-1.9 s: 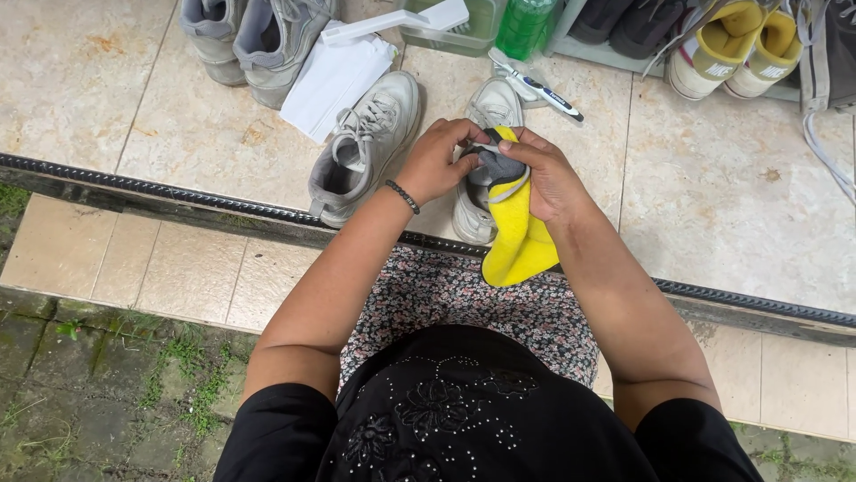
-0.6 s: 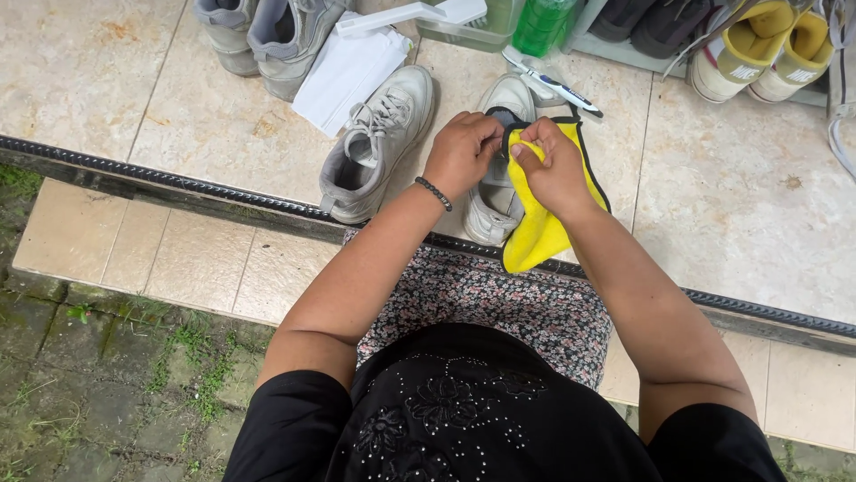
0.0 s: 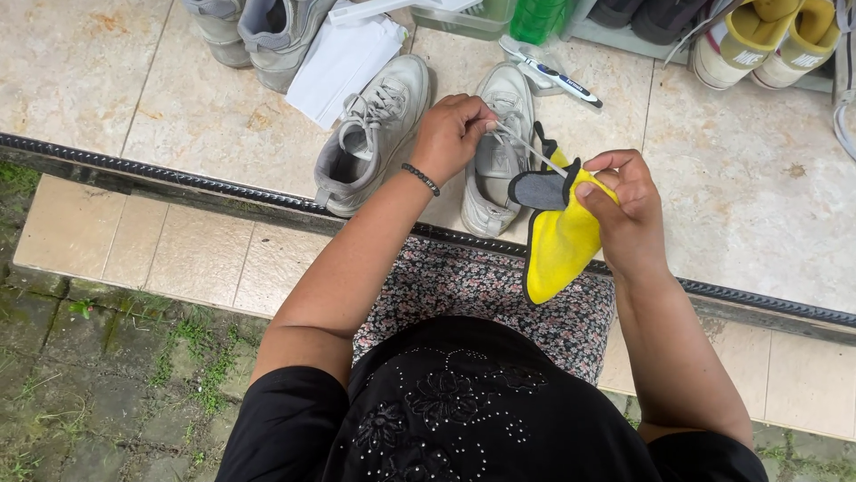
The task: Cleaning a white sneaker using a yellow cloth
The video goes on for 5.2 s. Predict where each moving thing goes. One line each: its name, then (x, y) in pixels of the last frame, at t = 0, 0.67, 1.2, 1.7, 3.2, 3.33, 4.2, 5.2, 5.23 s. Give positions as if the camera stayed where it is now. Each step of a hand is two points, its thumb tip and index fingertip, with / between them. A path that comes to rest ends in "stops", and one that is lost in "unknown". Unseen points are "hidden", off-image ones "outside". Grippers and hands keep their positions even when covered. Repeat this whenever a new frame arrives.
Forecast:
white sneaker: (498, 150) (504, 140) (527, 129) (483, 123) (521, 131) (528, 122) (535, 160) (479, 174) (477, 168)
yellow and grey cloth: (559, 225) (723, 198) (676, 157) (556, 161) (543, 178) (542, 174) (638, 192) (542, 188) (552, 183)
left hand: (493, 122)/(488, 125) (487, 199)/(501, 168) (524, 138)/(512, 123) (529, 105)/(542, 120) (519, 103)/(515, 109) (528, 102)/(523, 104) (520, 113)/(523, 126) (466, 114)/(454, 128) (467, 114)/(454, 128)
right hand: (582, 186)/(591, 168) (837, 197)/(845, 168) (771, 143)/(774, 137) (546, 152)/(562, 99) (555, 153)/(566, 125) (587, 120)/(592, 104) (746, 157)/(733, 125) (567, 162)/(561, 154) (568, 165)/(562, 156)

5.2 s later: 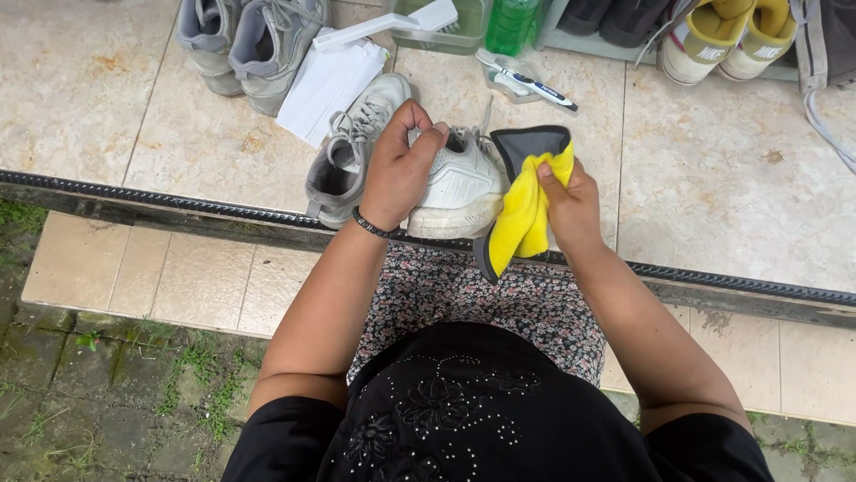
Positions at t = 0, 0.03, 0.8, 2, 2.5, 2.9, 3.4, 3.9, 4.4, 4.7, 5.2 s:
white sneaker: (457, 185) (455, 179) (459, 189) (455, 192) (464, 209) (457, 160) (472, 197) (488, 182) (480, 195) (477, 198) (445, 230)
yellow and grey cloth: (526, 194) (534, 188) (554, 201) (541, 195) (540, 207) (598, 170) (536, 164) (553, 174) (534, 187) (532, 167) (506, 171)
left hand: (440, 129)/(430, 143) (441, 129)/(430, 143) (441, 138)/(424, 147) (427, 180)/(408, 178) (460, 210)/(440, 222) (482, 244)/(474, 247) (499, 272)/(502, 278) (493, 275)/(498, 280) (485, 274)/(492, 282) (488, 272)/(493, 278) (474, 280)/(486, 281)
right hand: (547, 167)/(541, 159) (548, 170)/(541, 162) (604, 152)/(591, 134) (567, 159)/(554, 171) (502, 209)/(491, 202) (683, 139)/(639, 121) (501, 160)/(489, 139) (570, 109)/(555, 106) (579, 150)/(556, 157) (502, 130)/(494, 108) (469, 220)/(452, 212)

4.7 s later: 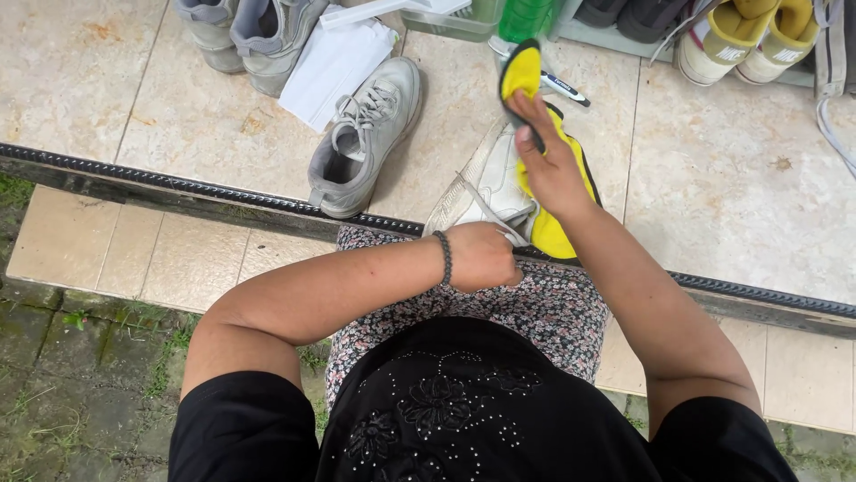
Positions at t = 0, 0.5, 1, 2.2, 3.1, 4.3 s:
white sneaker: (484, 191) (448, 221) (456, 202) (471, 190) (482, 158) (450, 174)
yellow and grey cloth: (546, 163) (518, 166) (532, 166) (535, 156) (549, 165) (536, 151)
left hand: (489, 267)/(495, 274) (474, 275)/(487, 276) (484, 260)/(491, 267) (483, 254)/(489, 263) (503, 253)/(515, 230) (487, 202)/(503, 166)
right hand: (519, 122)/(511, 98) (477, 213)/(458, 204) (470, 178)/(450, 167) (477, 150)/(465, 146) (516, 127)/(507, 101) (482, 141)/(467, 125)

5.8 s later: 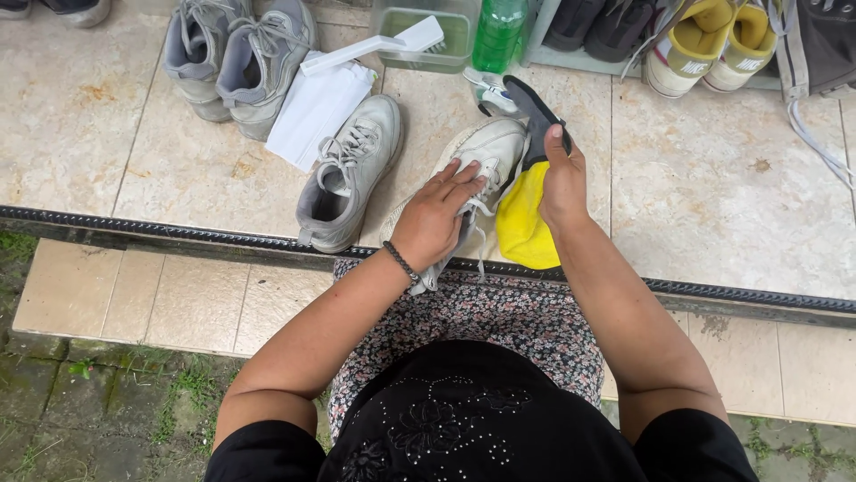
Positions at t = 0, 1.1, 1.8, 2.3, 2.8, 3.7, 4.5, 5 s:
white sneaker: (471, 174) (467, 171) (470, 193) (474, 192) (473, 168) (497, 189) (488, 185) (484, 184)
yellow and grey cloth: (531, 187) (536, 203) (528, 178) (534, 181) (567, 167) (572, 144) (538, 153) (532, 151)
left hand: (456, 207)/(484, 179) (459, 202)/(481, 187) (495, 238)/(513, 224) (497, 239)/(516, 227) (443, 215)/(467, 206) (463, 242)/(480, 233) (500, 217)/(479, 190) (483, 210)/(464, 179)
right hand: (562, 132)/(550, 125) (594, 167)/(563, 160) (535, 130)/(533, 121) (543, 133)/(541, 128) (606, 126)/(577, 110) (554, 144)/(552, 128) (540, 123)/(538, 108) (550, 128)/(530, 121)

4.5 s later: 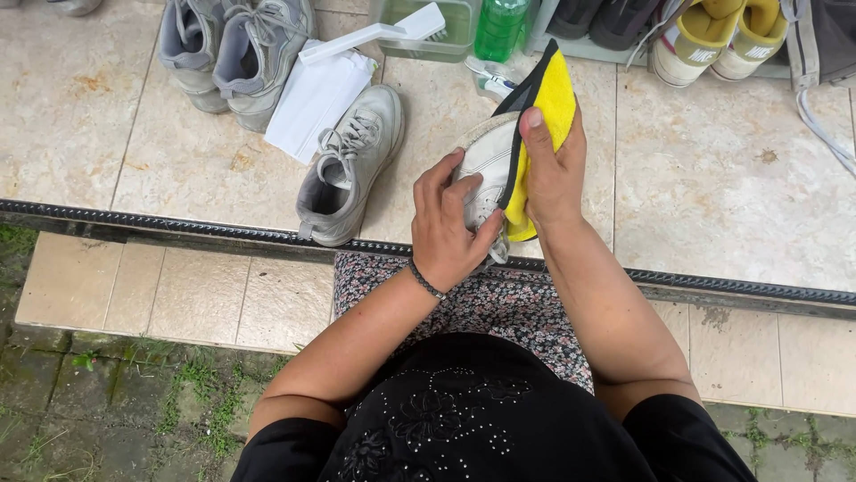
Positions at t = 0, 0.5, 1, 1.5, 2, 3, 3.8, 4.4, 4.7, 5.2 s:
white sneaker: (487, 174) (482, 173) (445, 163) (425, 164) (416, 151) (417, 162) (411, 166) (409, 163) (416, 161) (417, 161)
yellow and grey cloth: (538, 141) (531, 139) (565, 146) (478, 175) (491, 193) (493, 201) (487, 192) (502, 189) (492, 191) (501, 189)
left hand: (499, 206)/(478, 179) (482, 200)/(463, 168) (415, 169)/(404, 140) (458, 165)/(388, 105) (445, 136)/(371, 113) (416, 126)/(360, 110) (420, 131)/(345, 109) (429, 145)/(345, 117) (454, 154)/(355, 108) (453, 156)/(351, 106)
right hand: (540, 109)/(537, 94) (550, 115)/(529, 108) (641, 123)/(604, 92) (475, 165)/(468, 149) (448, 176)/(457, 138) (496, 204)/(490, 209) (512, 180)/(500, 180) (462, 203)/(456, 199) (493, 174)/(482, 170) (494, 201)/(487, 199)

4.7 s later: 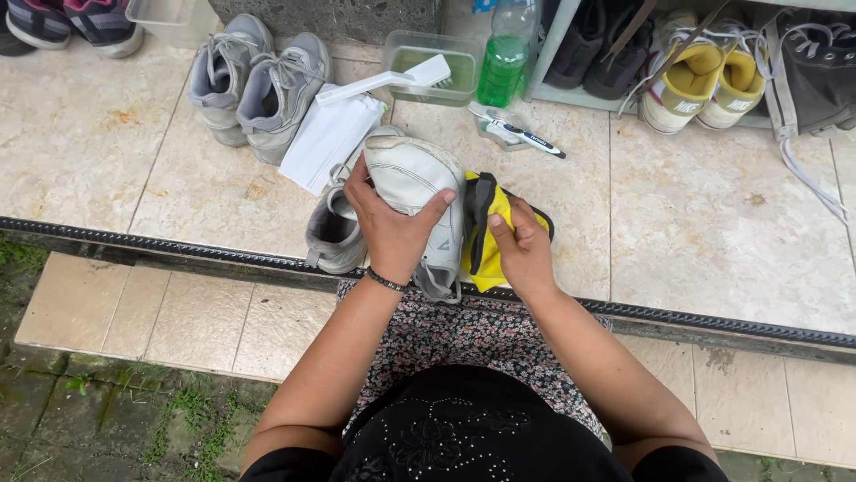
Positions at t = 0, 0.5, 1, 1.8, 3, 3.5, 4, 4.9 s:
white sneaker: (421, 201) (423, 201) (398, 189) (436, 199) (458, 199) (486, 228) (482, 222) (463, 223)
yellow and grey cloth: (492, 230) (502, 229) (503, 235) (534, 233) (544, 255) (548, 235) (525, 249) (515, 185)
left hand: (458, 196)/(367, 152) (457, 197)/(364, 149) (395, 175)/(321, 144) (420, 215)/(369, 182) (402, 200)/(384, 162) (464, 250)/(418, 204) (464, 238)/(459, 218) (380, 266)/(383, 257)
right hand: (494, 215)/(484, 211) (495, 240)/(488, 237) (524, 232)/(512, 224) (585, 205)/(559, 176) (605, 198)/(571, 190) (596, 193)/(565, 193) (570, 187)/(547, 187) (515, 197)/(506, 167)

